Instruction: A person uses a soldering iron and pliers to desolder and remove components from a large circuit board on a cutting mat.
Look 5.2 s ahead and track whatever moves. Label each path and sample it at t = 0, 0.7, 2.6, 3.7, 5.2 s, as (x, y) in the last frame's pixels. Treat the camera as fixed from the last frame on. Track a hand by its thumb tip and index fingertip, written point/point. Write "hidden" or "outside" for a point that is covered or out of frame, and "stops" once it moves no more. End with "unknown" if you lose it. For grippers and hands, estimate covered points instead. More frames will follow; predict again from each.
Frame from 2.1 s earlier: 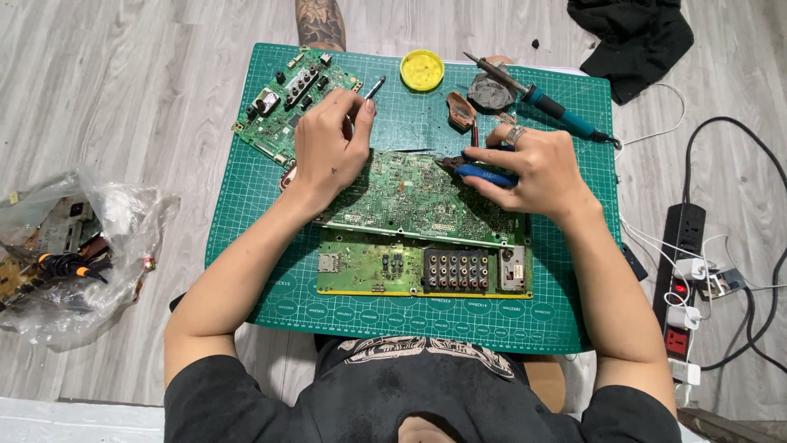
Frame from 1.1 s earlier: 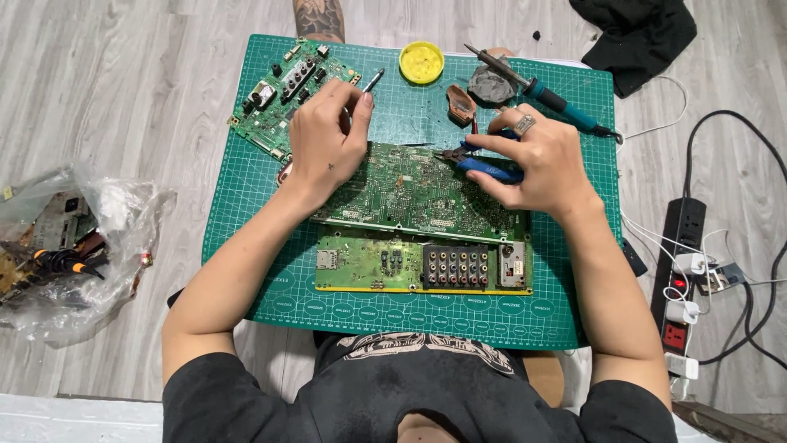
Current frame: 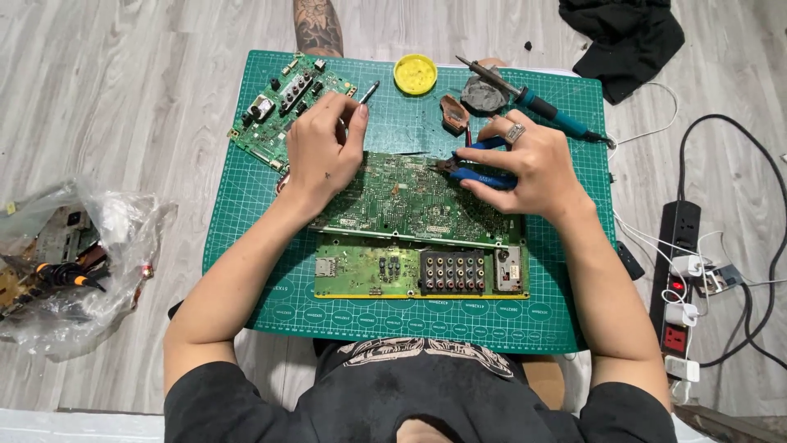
blue-handled cutting pliers: (472, 169) (469, 174) (487, 169) (504, 131) (541, 98)
green circuit board with solder traces and metal edge: (409, 198) (411, 199) (412, 200) (414, 202) (417, 125)
left hand: (358, 105)/(361, 122) (361, 104)/(360, 121) (363, 106)/(364, 123) (391, 145)/(382, 143) (403, 178)/(397, 80)
right hand: (460, 178)/(463, 157) (461, 180)/(461, 161) (481, 178)/(478, 164) (504, 148)/(499, 112) (532, 108)/(549, 69)

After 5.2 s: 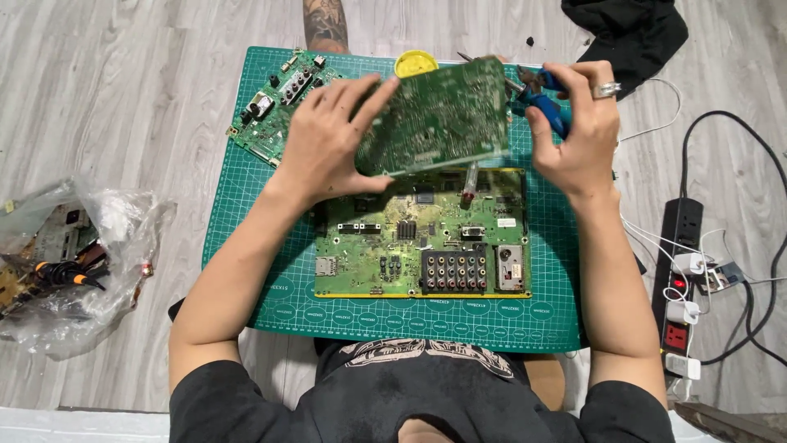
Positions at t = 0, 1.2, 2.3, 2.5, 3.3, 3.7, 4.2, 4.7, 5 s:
blue-handled cutting pliers: (539, 95) (522, 104) (524, 123) (515, 146) (517, 163) (512, 167) (521, 161) (511, 169) (514, 166)
green circuit board with solder traces and metal edge: (413, 122) (392, 90) (400, 187) (397, 188) (406, 191) stops
left hand: (400, 176)/(393, 76) (381, 143)/(360, 51) (380, 231)/(415, 135) (381, 239)/(412, 135) (386, 242)/(414, 142) (390, 246)/(414, 145) (386, 244)/(408, 138) (384, 243)/(413, 140) (384, 243)/(415, 142)
right hand: (529, 105)/(546, 65) (515, 118)/(529, 83) (515, 138)/(521, 103) (504, 157)/(507, 123) (503, 177)/(515, 145) (503, 175)/(512, 154) (505, 170)/(517, 147) (505, 179)/(512, 146) (505, 176)/(518, 156)

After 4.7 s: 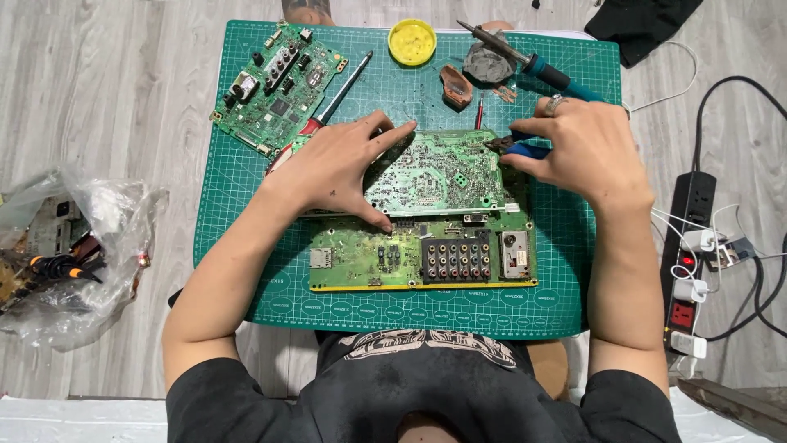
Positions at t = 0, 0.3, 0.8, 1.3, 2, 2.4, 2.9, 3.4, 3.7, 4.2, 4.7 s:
right hand: (511, 157)/(519, 121) (511, 154)/(525, 132) (515, 156)/(522, 122) (507, 156)/(515, 132) (512, 155)/(515, 127) (507, 156)/(514, 128) (507, 156)/(513, 129) (505, 160)/(510, 126) (505, 161)/(509, 129) (506, 155)/(509, 139) (511, 159)/(515, 131)

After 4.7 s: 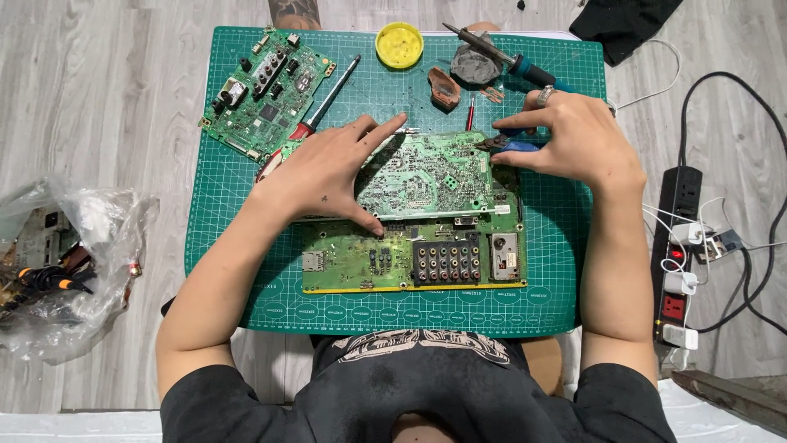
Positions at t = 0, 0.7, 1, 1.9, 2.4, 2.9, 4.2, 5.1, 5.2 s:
left hand: (379, 238)/(402, 112) (379, 237)/(403, 111) (378, 238)/(402, 113) (376, 238)/(403, 112) (374, 240)/(401, 116) (375, 238)/(401, 119) (377, 240)/(402, 129) stops

